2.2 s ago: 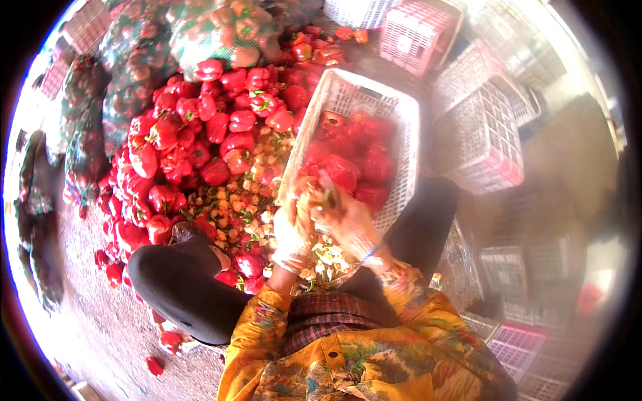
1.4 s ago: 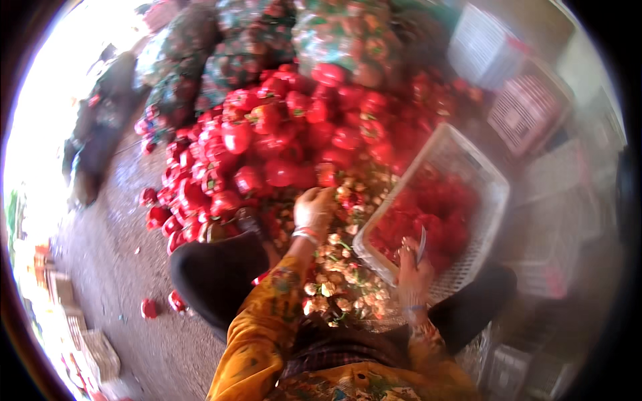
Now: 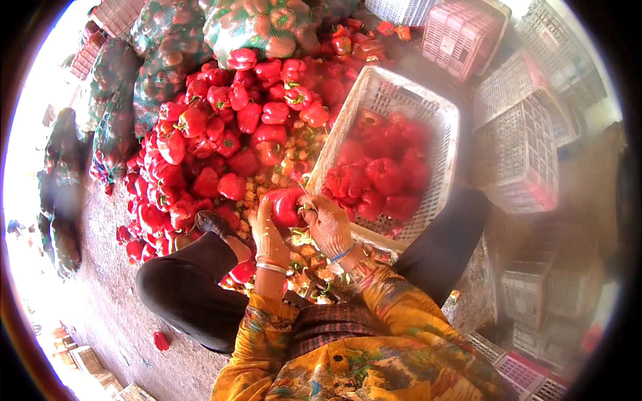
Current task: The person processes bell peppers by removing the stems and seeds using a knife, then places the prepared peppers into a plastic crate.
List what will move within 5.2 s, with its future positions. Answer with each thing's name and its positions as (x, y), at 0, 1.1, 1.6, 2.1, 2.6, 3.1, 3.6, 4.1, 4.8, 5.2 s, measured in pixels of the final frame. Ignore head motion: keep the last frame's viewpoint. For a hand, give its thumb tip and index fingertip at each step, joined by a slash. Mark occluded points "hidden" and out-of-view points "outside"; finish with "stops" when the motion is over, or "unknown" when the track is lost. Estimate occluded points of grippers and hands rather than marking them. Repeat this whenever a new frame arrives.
curved knife: (305, 194) (376, 180) (375, 179) (374, 178) (384, 242) (460, 148) (295, 43) (85, 234) (60, 314) (79, 241)
red bell pepper: (287, 208) (296, 192) (350, 127) hidden hidden hidden hidden hidden hidden hidden
left hand: (262, 200)/(266, 193) (306, 187)/(300, 185) (311, 140)/(324, 139) (253, 146)/(247, 137) (336, 190)/(323, 174) (183, 202)/(176, 186) unknown
right hand: (302, 210)/(304, 200) (361, 175)/(355, 188) (345, 260)/(348, 258) (365, 187)/(362, 191) (368, 248)/(367, 247) (454, 154)/(450, 173) (321, 50)/(335, 72) unknown

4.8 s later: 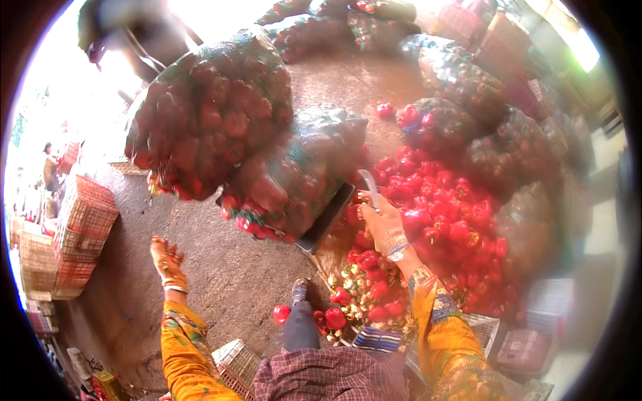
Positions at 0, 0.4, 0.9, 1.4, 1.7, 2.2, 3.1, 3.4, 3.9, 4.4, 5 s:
curved knife: (370, 187) (465, 271) (530, 285) (464, 274) (455, 286) (468, 230) (461, 233) (461, 236) (468, 237) (464, 242) (461, 243)
long green mesh sack of peppers: (209, 112) (306, 168) (404, 215) (452, 217) (445, 225) (437, 217) (440, 204) (439, 209) (436, 207) (440, 199) (440, 199)
green mesh sack of peppers: (296, 175) (296, 175) (358, 207) (376, 216) (379, 219) (391, 212) (398, 177) (386, 173) (339, 173) (368, 159) (374, 145)
left hand: (154, 242)/(159, 238) (206, 221)/(209, 206) (460, 289)/(454, 267) (325, 239)/(306, 232) (332, 244)/(329, 246) (358, 251)/(346, 251) (396, 199)/(376, 198) (394, 198)/(377, 194) (289, 201)/(299, 203) (329, 188)/(331, 195) (348, 160)/(344, 165)
right hand: (365, 206)/(363, 197) (455, 276)/(455, 270) (514, 292)/(506, 289) (454, 282)/(454, 275) (448, 288)/(446, 285) (462, 232)/(463, 238) (456, 234)/(457, 240) (456, 236)/(458, 242) (462, 239)/(463, 245) (460, 242)/(460, 248) (458, 242)/(459, 248)

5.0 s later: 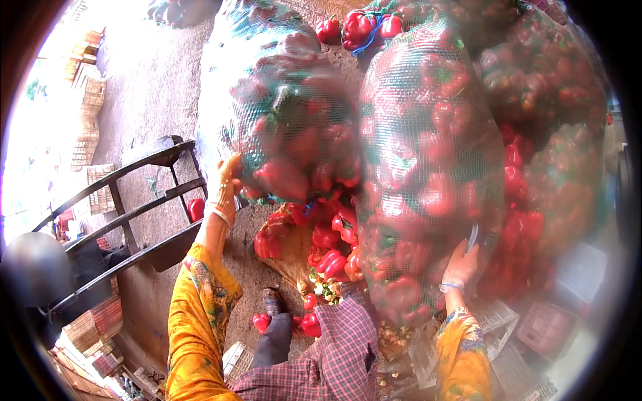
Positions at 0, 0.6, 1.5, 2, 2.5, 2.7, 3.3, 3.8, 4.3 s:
curved knife: (471, 239) (472, 237) (481, 231) (426, 357) hidden hidden hidden outside outside
green mesh sack of peppers: (279, 105) (291, 91) (279, 83) stops
left hand: (235, 155)/(238, 160) (282, 136)/(265, 139) (66, 180)/(49, 165) (212, 364)/(217, 364) (202, 371)/(202, 364) (147, 358)/(144, 348) (208, 398)/(210, 387) outside/(209, 398) outside
right hand: (465, 239)/(467, 246) (465, 238)/(467, 245) (468, 241)/(472, 241) (413, 358)/(407, 355) outside outside/(358, 400) outside outside outside

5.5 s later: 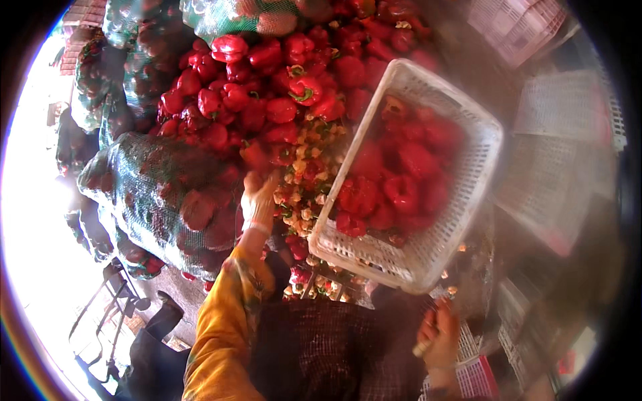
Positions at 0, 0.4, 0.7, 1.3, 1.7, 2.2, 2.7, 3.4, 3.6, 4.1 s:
curved knife: (426, 339) (406, 243) (402, 211) (328, 236) (327, 225) (357, 225) (388, 252) (367, 287) (370, 273) (350, 250)
red bell pepper: hidden (249, 149) (273, 149) (310, 254) (306, 251) (300, 210) (310, 223) hidden hidden hidden
pepper core with stem: hidden hidden hidden (319, 248) (321, 236) (323, 224) (352, 236) (335, 280) (340, 265) (320, 261)
left hand: (269, 180)/(260, 177) (265, 145)/(253, 149) (271, 154)/(269, 143) (320, 263)/(304, 234) (296, 239)/(293, 228) (296, 208)/(303, 206) (273, 206)/(297, 200) (333, 283)/(336, 273) (322, 256)/(326, 253) (297, 163)/(300, 166)
right hand: (440, 306)/(432, 311) (393, 257)/(393, 252) (392, 224)/(389, 220) (328, 255)/(328, 237) (316, 240)/(319, 232) (340, 222)/(334, 223) (376, 242)/(366, 238) (349, 281)/(344, 279) (362, 267)/(353, 267) (336, 269)/(332, 268)

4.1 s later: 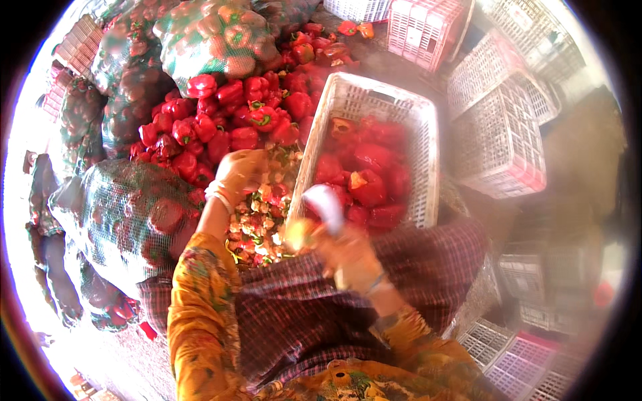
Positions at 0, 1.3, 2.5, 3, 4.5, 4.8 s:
curved knife: (327, 211) (350, 217) (298, 222) (311, 229) (323, 243) (347, 236)
red bell pepper: hidden (245, 165) (281, 246) (286, 240) hidden hidden
left hand: (262, 155)/(265, 161) (252, 180)/(236, 162) (266, 224)/(267, 219) (268, 200)/(274, 212) (248, 131)/(255, 128) (246, 205)/(237, 201)
right hand: (317, 234)/(314, 244) (331, 234)/(326, 229) (295, 237)/(296, 231) (301, 236)/(303, 238) (315, 257)/(319, 243) (337, 243)/(340, 234)

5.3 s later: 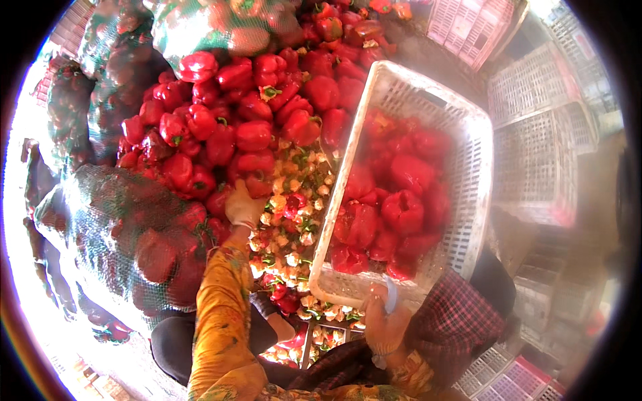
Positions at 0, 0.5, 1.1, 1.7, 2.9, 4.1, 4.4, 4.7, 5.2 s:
curved knife: (390, 296) (344, 231) (320, 263) (349, 248) (438, 234) (340, 322) (381, 323) (442, 224) (364, 160)
orange-red bell pepper: (256, 186) (268, 226) (295, 268) (297, 250) (296, 228) (368, 139) stops
pepper core with stem: hidden hidden hidden hidden (389, 238) (332, 333) (342, 335) hidden hidden
left hand: (263, 195)/(247, 187) (272, 256)/(259, 250) (290, 285)/(276, 261) (268, 242)/(288, 251) (249, 240)/(260, 247) (310, 294)/(331, 292) (322, 250)/(340, 242) (335, 227)/(320, 204) (338, 256)/(339, 245)
right hand: (370, 300)/(369, 291) (332, 259)/(334, 229) (320, 277)/(316, 268) (324, 262)/(326, 257) (421, 236)/(407, 244) (340, 332)/(348, 327) (365, 328)/(368, 321) (426, 234)/(418, 226) (378, 167)/(379, 166)

